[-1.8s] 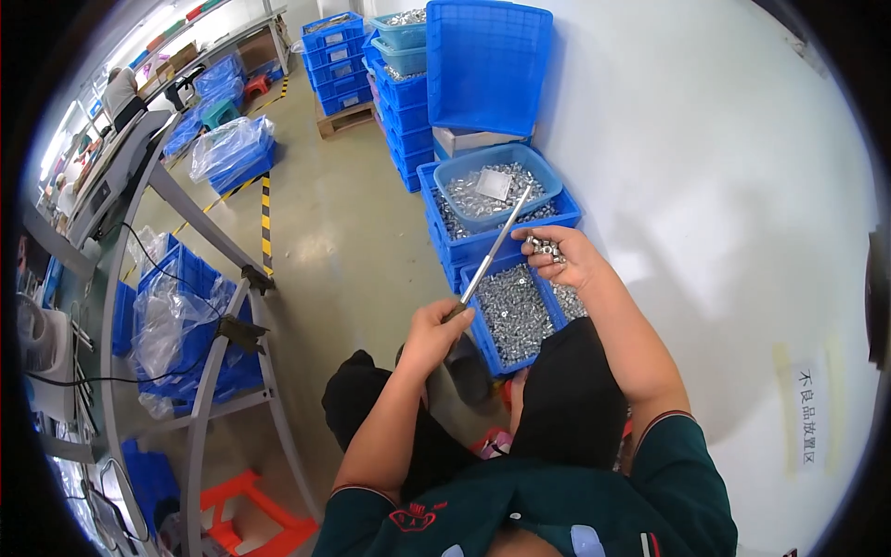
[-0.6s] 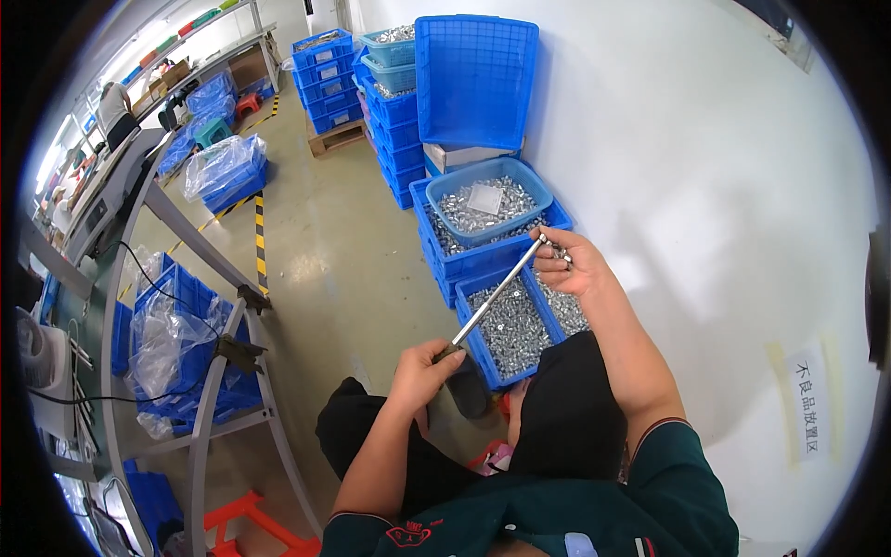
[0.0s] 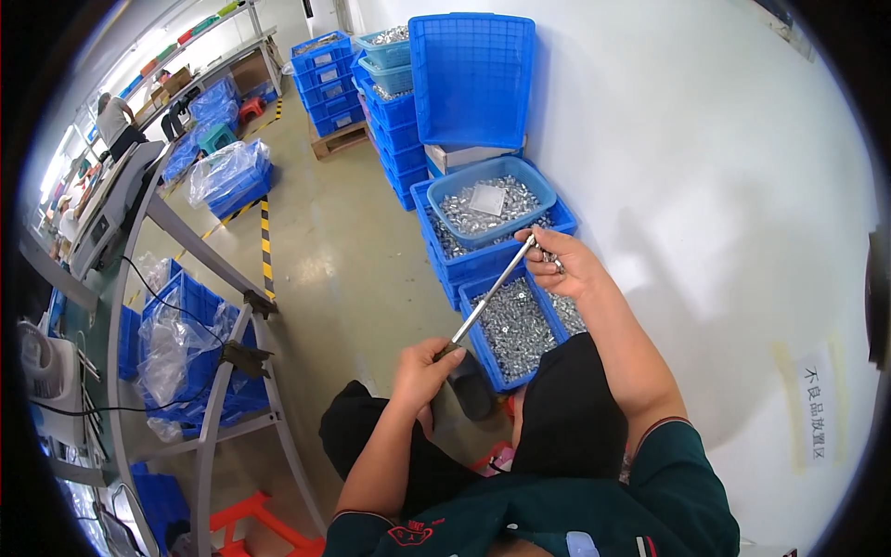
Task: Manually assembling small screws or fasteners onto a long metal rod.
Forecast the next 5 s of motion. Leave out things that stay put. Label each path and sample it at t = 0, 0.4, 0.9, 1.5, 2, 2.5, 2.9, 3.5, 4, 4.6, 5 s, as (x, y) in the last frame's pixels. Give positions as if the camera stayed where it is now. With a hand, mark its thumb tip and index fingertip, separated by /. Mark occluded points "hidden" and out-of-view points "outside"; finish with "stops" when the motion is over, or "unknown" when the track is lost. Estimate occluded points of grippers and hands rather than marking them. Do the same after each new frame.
handful of small metal fasteners: (551, 260) (554, 261) (555, 252) (554, 258) (552, 259) (557, 260) (550, 259) (550, 247) (556, 243) (560, 252) (563, 260)
left hand: (460, 353)/(455, 354) (463, 344)/(459, 351) (461, 352)/(456, 354) (461, 353)/(458, 356) (466, 352)/(465, 354) (476, 347)/(475, 357) (469, 347)/(469, 359) (459, 354)/(458, 365) stops
right hand: (536, 233)/(524, 241) (538, 236)/(530, 246) (545, 226)/(535, 235) (538, 230)/(530, 234) (532, 235)/(531, 239) (541, 231)/(533, 236) (530, 226)/(526, 235) (546, 216)/(531, 225) (550, 219)/(540, 226) (549, 226)/(536, 229) (537, 240)/(532, 240)

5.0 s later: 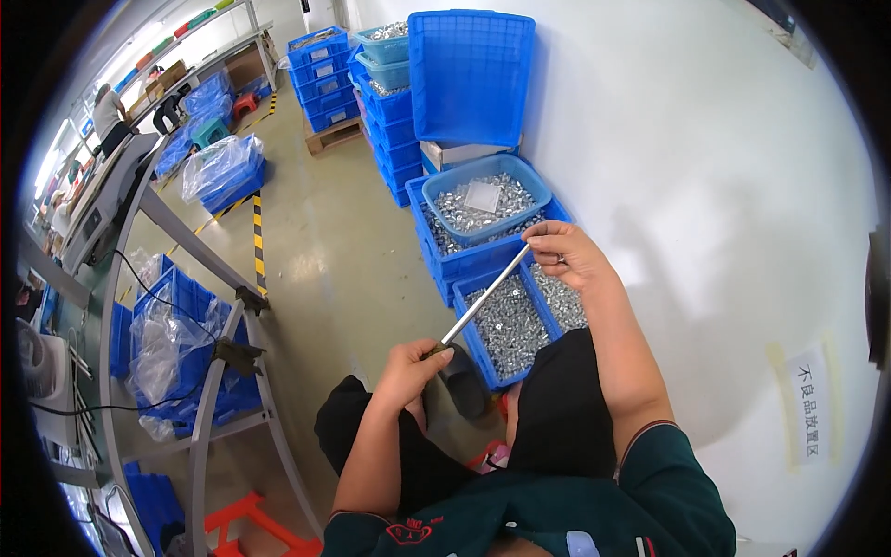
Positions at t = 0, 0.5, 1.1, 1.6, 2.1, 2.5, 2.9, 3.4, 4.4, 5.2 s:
long metal rod: (483, 298) (488, 294) (492, 267) (486, 273) (492, 290) (490, 292) (491, 289) (493, 286) (481, 279) (489, 289)
handful of small metal fasteners: (560, 258) (564, 256) (534, 294) (552, 255) (552, 253) (553, 252) (550, 253) (546, 251) (545, 242) (551, 250)
left hand: (451, 350)/(448, 360) (457, 348)/(454, 353) (470, 328)/(468, 342) (463, 333)/(455, 349) (460, 350)/(458, 353) (454, 351)/(452, 356) (463, 346)/(459, 356) (471, 342)/(470, 352) (459, 340)/(455, 354) (459, 350)/(456, 360)
right hand: (534, 237)/(529, 237) (540, 229)/(534, 232) (494, 268)/(490, 271) (538, 233)/(529, 239) (541, 221)/(532, 233) (537, 224)/(532, 238) (535, 222)/(526, 234) (533, 217)/(526, 226) (538, 225)/(523, 222) (536, 225)/(526, 225)

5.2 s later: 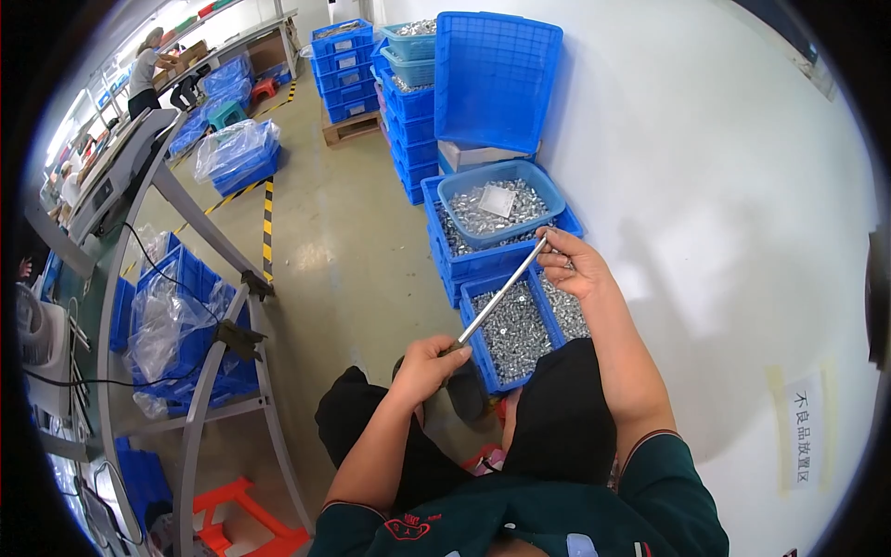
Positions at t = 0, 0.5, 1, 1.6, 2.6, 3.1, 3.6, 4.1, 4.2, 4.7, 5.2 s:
handful of small metal fasteners: (565, 259) (569, 266) (572, 263) (543, 288) (559, 258) (559, 261) (561, 263) (561, 257) (561, 258) (545, 270) (552, 269)
left hand: (466, 351)/(462, 361) (460, 352)/(456, 359) (471, 349)/(468, 360) (478, 334)/(475, 348) (464, 345)/(458, 359) (455, 352)/(452, 356) (460, 348)/(456, 356) (459, 351)/(453, 360) (459, 351)/(453, 359) (460, 347)/(456, 357) (460, 344)/(452, 356)
right hand: (553, 233)/(543, 232) (543, 242)/(544, 242) (556, 233)/(551, 237) (507, 260)/(511, 269) (551, 224)/(539, 236) (541, 234)/(537, 247) (549, 229)/(532, 236) (555, 223)/(544, 235) (555, 222)/(543, 233) (525, 240)/(516, 253) (536, 251)/(528, 252)

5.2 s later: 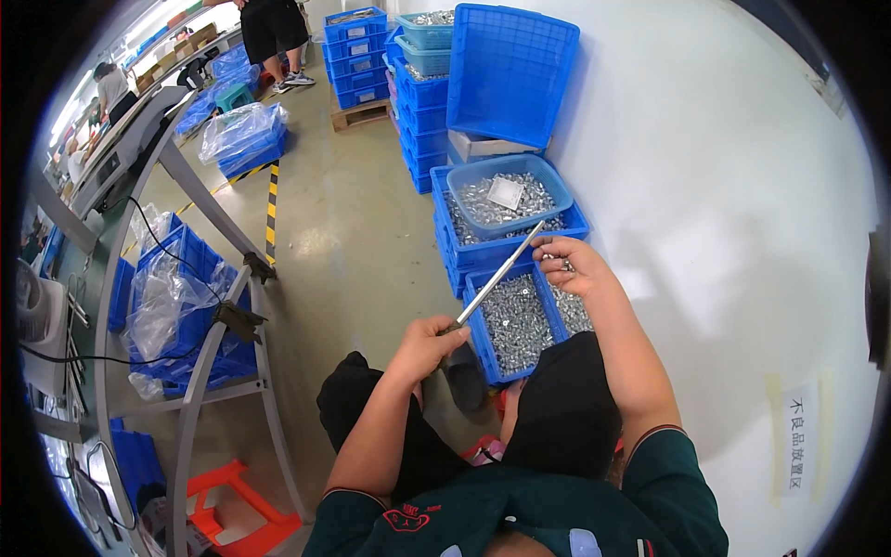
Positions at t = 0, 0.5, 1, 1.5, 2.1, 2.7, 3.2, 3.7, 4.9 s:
handful of small metal fasteners: (560, 262) (555, 259) (563, 249) (566, 252) (555, 270) (563, 256) (569, 258) (550, 277) (564, 255)
right hand: (545, 243)/(537, 243) (546, 240)/(536, 248) (561, 222)/(551, 236) (563, 217)/(551, 230) (531, 242)/(520, 249) (552, 228)/(545, 239) (555, 227)/(555, 236) (524, 244)/(525, 254) (556, 233)/(547, 239)

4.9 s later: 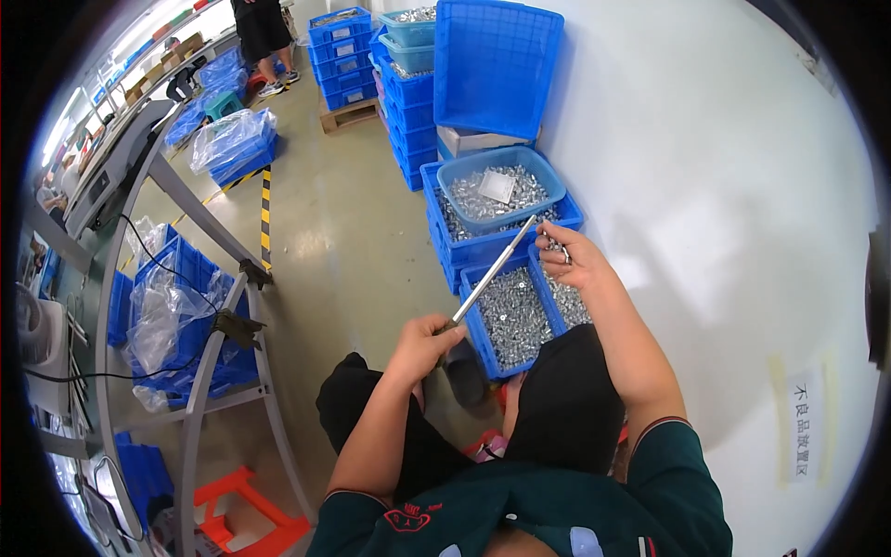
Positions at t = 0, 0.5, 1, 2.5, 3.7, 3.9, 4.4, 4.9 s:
right hand: (547, 225)/(539, 232) (556, 215)/(544, 220) (530, 229)/(520, 237) (545, 222)/(536, 229) (539, 241)/(529, 234) (546, 225)/(538, 227) (550, 214)/(546, 232) (539, 233)/(527, 234)

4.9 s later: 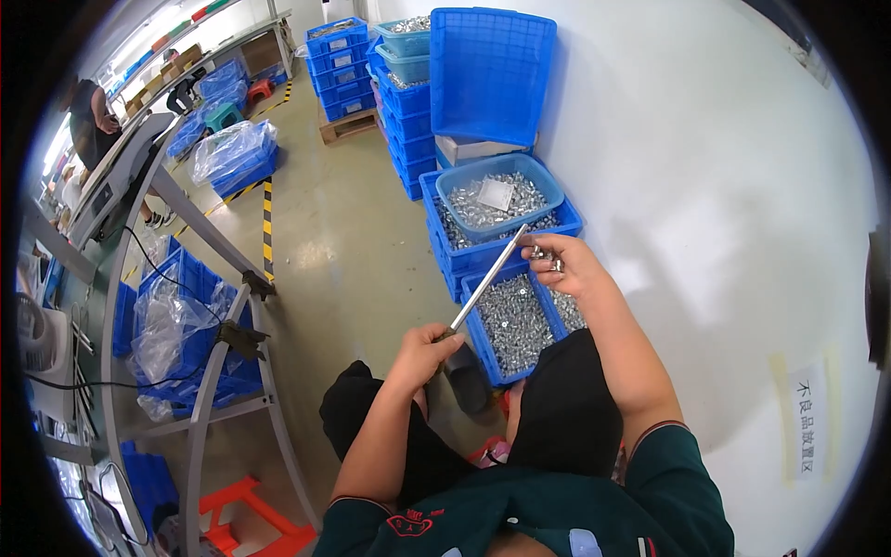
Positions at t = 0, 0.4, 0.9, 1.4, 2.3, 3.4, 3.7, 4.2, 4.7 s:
right hand: (536, 240)/(524, 241) (548, 228)/(540, 232) (540, 232)/(538, 234) (537, 248)/(529, 242) (543, 228)/(535, 226) (531, 238)/(538, 246) (536, 248)/(533, 252) (543, 233)/(535, 243) (548, 227)/(540, 236)

